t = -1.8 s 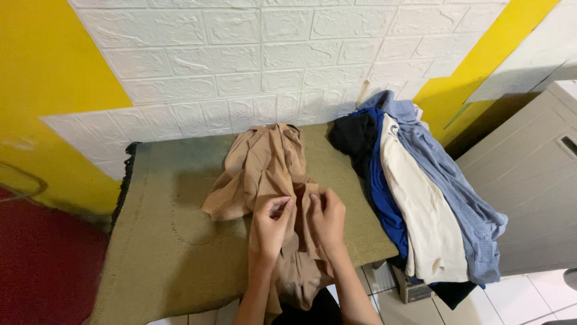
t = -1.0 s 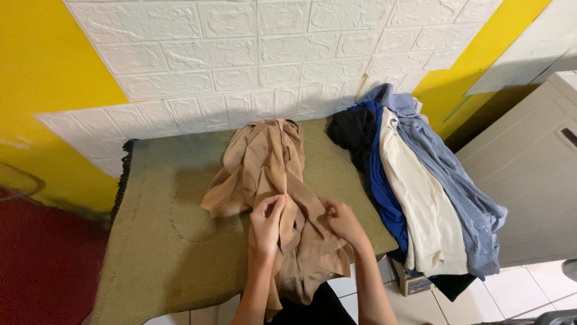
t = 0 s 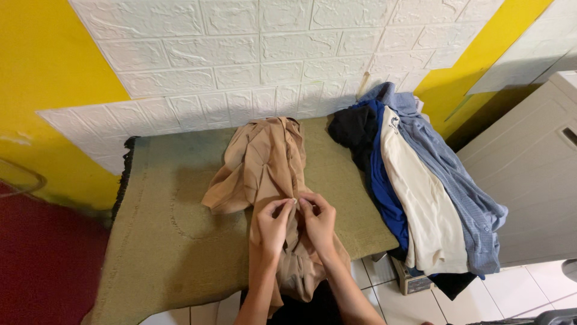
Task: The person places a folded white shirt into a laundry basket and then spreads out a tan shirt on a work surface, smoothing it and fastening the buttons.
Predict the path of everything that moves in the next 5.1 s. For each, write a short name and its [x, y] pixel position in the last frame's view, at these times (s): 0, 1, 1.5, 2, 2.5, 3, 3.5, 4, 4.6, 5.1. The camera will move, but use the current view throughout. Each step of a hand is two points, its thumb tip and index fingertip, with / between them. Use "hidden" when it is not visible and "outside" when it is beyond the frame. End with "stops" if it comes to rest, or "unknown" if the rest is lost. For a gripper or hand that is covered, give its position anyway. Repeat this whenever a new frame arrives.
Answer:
left hand: [291, 202]/[292, 200] [287, 200]/[289, 202] [284, 201]/[286, 210] [285, 202]/[286, 208] [288, 206]/[286, 205] [301, 162]/[302, 160] [286, 144]/[282, 143] [288, 145]/[284, 146] [288, 137]/[286, 136] [286, 134]/[285, 135]
right hand: [302, 200]/[300, 195] [294, 203]/[298, 191] [291, 207]/[295, 199] [295, 206]/[299, 197] [296, 205]/[296, 197] [295, 160]/[299, 156] [293, 141]/[296, 140] [294, 142]/[295, 141] [300, 137]/[300, 135] [296, 135]/[296, 132]

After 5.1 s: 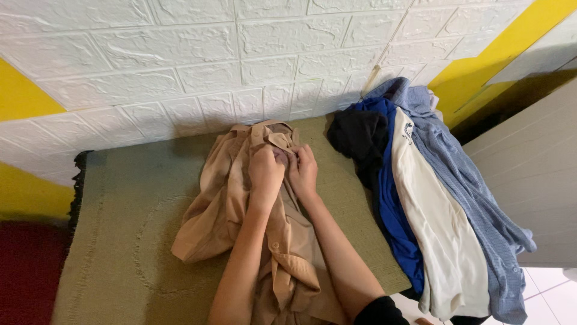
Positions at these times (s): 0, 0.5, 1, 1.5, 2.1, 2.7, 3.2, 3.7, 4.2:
left hand: [280, 155]/[278, 154] [282, 154]/[280, 152] [273, 155]/[274, 151] [274, 151]/[270, 152] [274, 149]/[270, 157] [270, 151]/[271, 158] [270, 148]/[266, 155] [278, 146]/[271, 151] [278, 144]/[273, 147]
right hand: [292, 154]/[292, 151] [292, 152]/[292, 150] [290, 151]/[283, 154] [279, 159]/[280, 155] [277, 160]/[279, 156] [276, 161]/[278, 157] [278, 159]/[281, 158] [282, 153]/[285, 152] [281, 154]/[286, 152]

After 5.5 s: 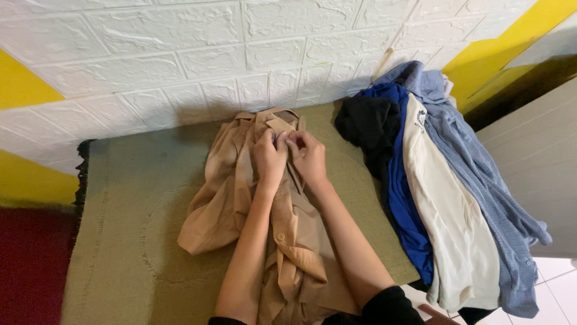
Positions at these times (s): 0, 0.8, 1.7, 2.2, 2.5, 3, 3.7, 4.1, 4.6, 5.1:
left hand: [285, 131]/[278, 138] [285, 135]/[278, 145] [289, 131]/[282, 135] [295, 134]/[286, 139] [292, 135]/[288, 139] [286, 138]/[289, 138] [294, 137]/[290, 139] [304, 143]/[293, 141] [303, 141]/[294, 139] [304, 148]/[296, 143]
right hand: [289, 140]/[293, 135] [293, 144]/[293, 138] [295, 139]/[296, 135] [295, 139]/[299, 135] [299, 141]/[300, 137] [295, 142]/[298, 136] [302, 140]/[301, 137] [303, 136]/[305, 136] [308, 135]/[307, 134] [308, 144]/[309, 139]

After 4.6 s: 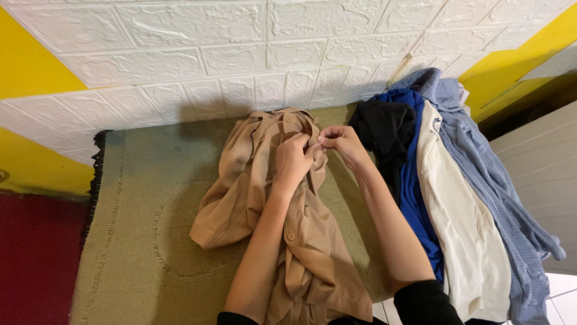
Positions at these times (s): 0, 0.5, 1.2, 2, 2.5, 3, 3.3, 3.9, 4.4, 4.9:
right hand: [322, 139]/[321, 139] [323, 148]/[324, 144] [325, 146]/[324, 150] [320, 148]/[322, 154] [320, 145]/[324, 147] [323, 142]/[325, 151] [320, 142]/[326, 151] [321, 137]/[328, 142] [320, 139]/[322, 148] [321, 139]/[323, 149]

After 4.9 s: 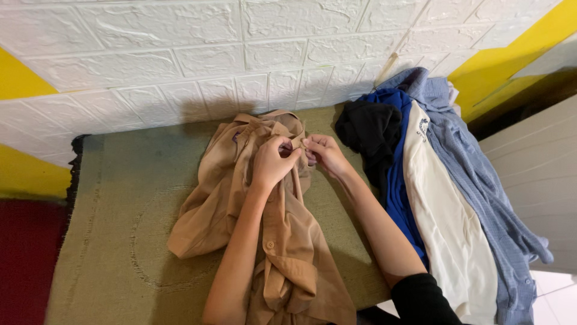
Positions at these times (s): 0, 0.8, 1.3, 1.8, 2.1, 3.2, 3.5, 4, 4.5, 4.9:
tan button-up shirt: [263, 215] [266, 215] [265, 217] [270, 236] [270, 231] [269, 236] [272, 229] [269, 235] [262, 243] [260, 225]
left hand: [300, 150]/[292, 147] [278, 135]/[274, 145] [249, 162]/[244, 148] [284, 221]/[281, 191] [270, 239]/[270, 218] [271, 204]/[271, 200] [224, 155]/[215, 146] [192, 141]/[189, 140] [169, 146]/[164, 147] [174, 137]/[174, 137]
right hand: [306, 141]/[308, 151] [317, 135]/[317, 141] [317, 161]/[313, 155] [310, 185]/[312, 169] [295, 194]/[297, 171] [295, 193]/[284, 180] [286, 180]/[285, 168] [269, 189]/[274, 170] [248, 205]/[255, 181] [199, 157]/[199, 163]

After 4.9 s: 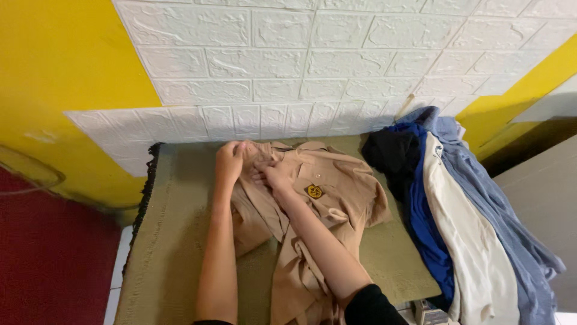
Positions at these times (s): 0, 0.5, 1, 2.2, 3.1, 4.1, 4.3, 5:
left hand: [244, 143]/[242, 144] [238, 137]/[243, 139] [257, 141]/[254, 136] [264, 147]/[259, 140] [270, 161]/[267, 151] [269, 151]/[267, 147] [267, 150]/[267, 145] [268, 149]/[268, 142]
right hand: [257, 162]/[256, 168] [261, 156]/[258, 158] [266, 151]/[264, 153] [270, 148]/[268, 147] [279, 160]/[274, 147] [275, 151]/[278, 149] stops

